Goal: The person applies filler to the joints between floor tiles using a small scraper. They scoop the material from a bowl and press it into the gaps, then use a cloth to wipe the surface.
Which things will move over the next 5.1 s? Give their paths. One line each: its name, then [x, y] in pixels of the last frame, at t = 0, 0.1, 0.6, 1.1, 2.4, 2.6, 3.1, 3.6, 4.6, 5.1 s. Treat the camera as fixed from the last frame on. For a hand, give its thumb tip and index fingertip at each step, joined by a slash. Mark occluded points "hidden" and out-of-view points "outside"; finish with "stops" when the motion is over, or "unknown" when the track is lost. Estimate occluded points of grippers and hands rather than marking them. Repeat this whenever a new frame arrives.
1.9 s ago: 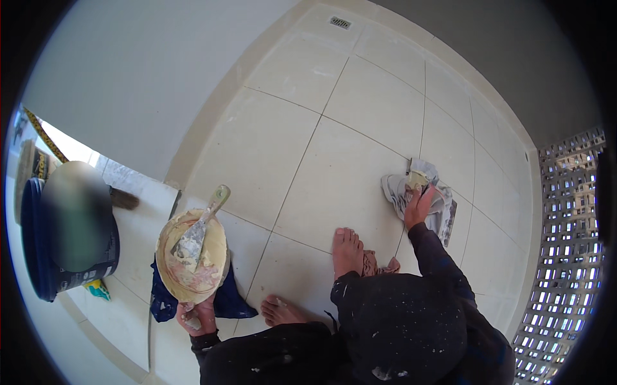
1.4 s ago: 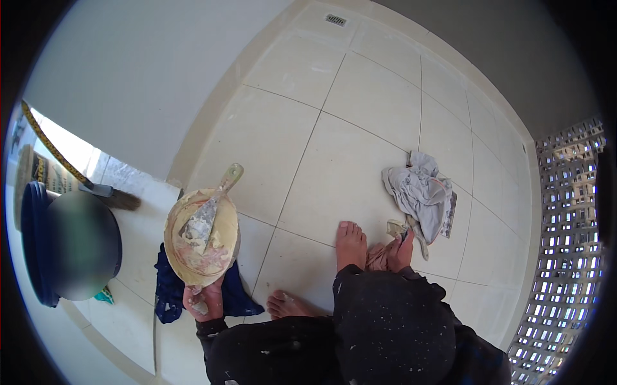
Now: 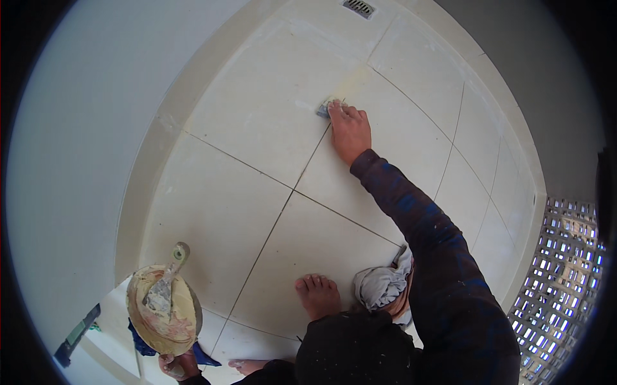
filler bowl with putty knife: [164, 311] [161, 311] [165, 324] [191, 297] [211, 322] [211, 313] [209, 294] [206, 297] [200, 309] [193, 306]
small blue scraper: [326, 109] [311, 145] [382, 74] [317, 190] [246, 306] [344, 165] [322, 139] [354, 94] [264, 258] [268, 214]
left hand: [167, 356]/[159, 328] [165, 357]/[156, 329] [165, 368]/[157, 341] [197, 350]/[182, 316] [209, 364]/[198, 335] [203, 358]/[197, 329] [202, 339]/[196, 312] [200, 342]/[193, 316] [198, 354]/[188, 327] [192, 352]/[183, 324]
right hand: [336, 121]/[332, 107] [322, 159]/[316, 143] [387, 79]/[388, 73] [331, 199]/[324, 187] [260, 305]/[242, 292] [355, 172]/[350, 158] [337, 151]/[327, 136] [359, 99]/[358, 88] [280, 260]/[270, 249] [284, 225]/[274, 212]

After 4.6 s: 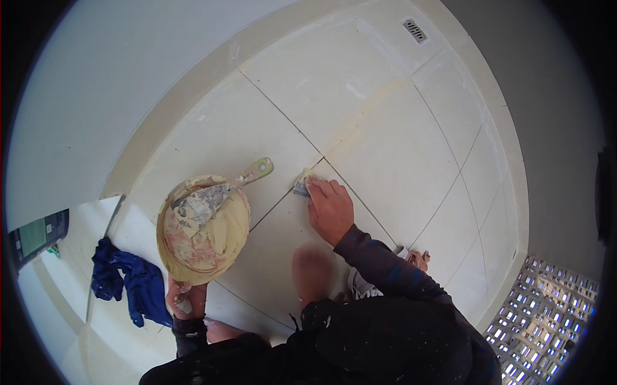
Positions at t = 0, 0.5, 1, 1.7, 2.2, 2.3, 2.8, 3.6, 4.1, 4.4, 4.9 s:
filler bowl with putty knife: [203, 229] [195, 223] [196, 220] [194, 215] [194, 222] [186, 235] [174, 253] stops
small blue scraper: [304, 185] [324, 142] [360, 110] [407, 64] [315, 154] [312, 124] [317, 149] [256, 117] [287, 151] [281, 146] [278, 138]
left hand: [180, 286]/[178, 250] [173, 281]/[172, 245] [172, 275]/[173, 242] [173, 268]/[172, 236] [172, 278]/[171, 244] [167, 296]/[164, 260] [160, 310]/[155, 276] stops
right hand: [319, 191]/[315, 175] [335, 158]/[331, 141] [369, 120]/[367, 107] [409, 69]/[411, 64] [323, 162]/[319, 147] [323, 133]/[318, 118] [327, 157]/[318, 143] [276, 115]/[259, 110] [297, 152]/[280, 142] [290, 147]/[272, 134] [282, 141]/[269, 129]

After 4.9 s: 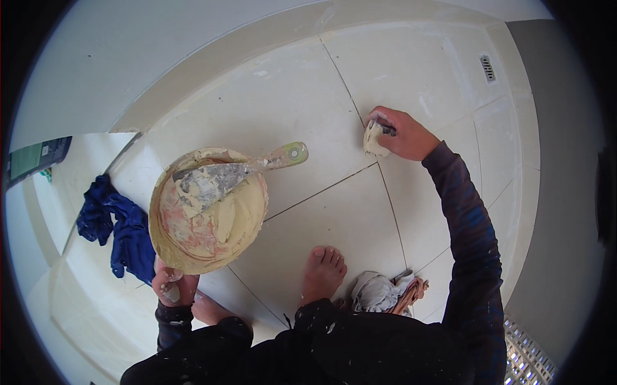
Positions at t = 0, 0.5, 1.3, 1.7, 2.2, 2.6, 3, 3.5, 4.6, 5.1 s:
filler bowl with putty knife: [208, 210] [206, 212] [208, 212] [194, 210] [196, 209] [192, 208] [186, 213] [197, 212] [202, 213] [206, 213]
small blue scraper: [377, 134] [378, 54] [334, 40] [358, 44] [337, 92] [338, 81] [360, 92] [355, 109] [347, 89] [386, 194]
left hand: [169, 273]/[172, 228] [166, 275]/[169, 229] [167, 276]/[172, 228] [153, 276]/[158, 227] [158, 274]/[162, 227] [152, 273]/[157, 225] [151, 280]/[156, 230] [158, 277]/[162, 232] [160, 273]/[166, 230] [165, 276]/[169, 232]
right hand: [381, 138]/[371, 121] [382, 65]/[375, 49] [361, 49]/[342, 37] [370, 52]/[356, 40] [362, 95]/[340, 87] [362, 89]/[342, 76] [378, 107]/[362, 94] [377, 114]/[354, 102] [371, 96]/[354, 83] [399, 200]/[386, 184]

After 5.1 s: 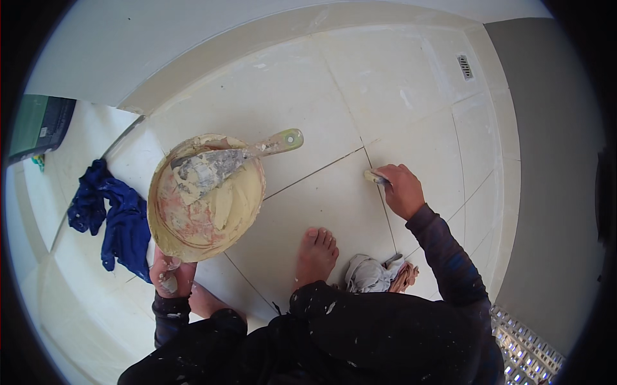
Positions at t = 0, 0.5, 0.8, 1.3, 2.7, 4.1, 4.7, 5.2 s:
filler bowl with putty knife: [205, 197] [203, 203] [200, 200] [205, 205] [197, 211] [201, 212] [211, 209] [219, 234]
small blue scraper: [376, 177] [358, 174] [362, 131] [359, 156] [405, 116] [318, 218] [379, 208] [388, 243]
left hand: [165, 261]/[168, 218] [166, 265]/[167, 222] [161, 265]/[164, 222] [169, 268]/[172, 225] [158, 274]/[164, 232] [161, 272]/[168, 231] [171, 268]/[176, 226] [181, 296]/[186, 252]
right hand: [389, 182]/[376, 168] [372, 179]/[362, 166] [372, 148]/[365, 133] [375, 170]/[364, 156] [406, 126]/[406, 116] [317, 230]/[316, 214] [367, 217]/[369, 205] [375, 252]/[380, 240]

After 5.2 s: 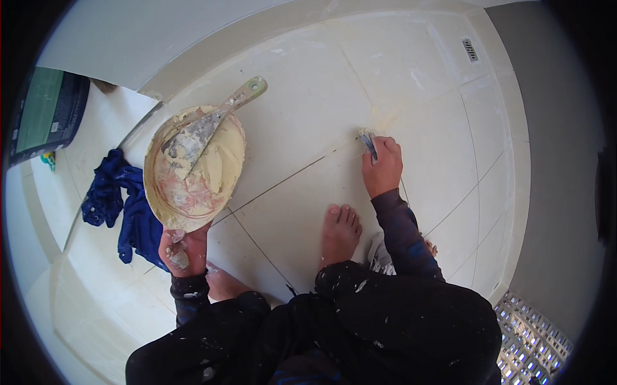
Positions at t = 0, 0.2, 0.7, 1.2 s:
small blue scraper: [368, 143] [289, 173] [270, 181] [269, 193]
left hand: [167, 231]/[173, 195] [166, 221]/[172, 189] stops
right hand: [358, 158]/[359, 144] [305, 182]/[300, 167] [288, 185]/[283, 169] [285, 196]/[278, 180]

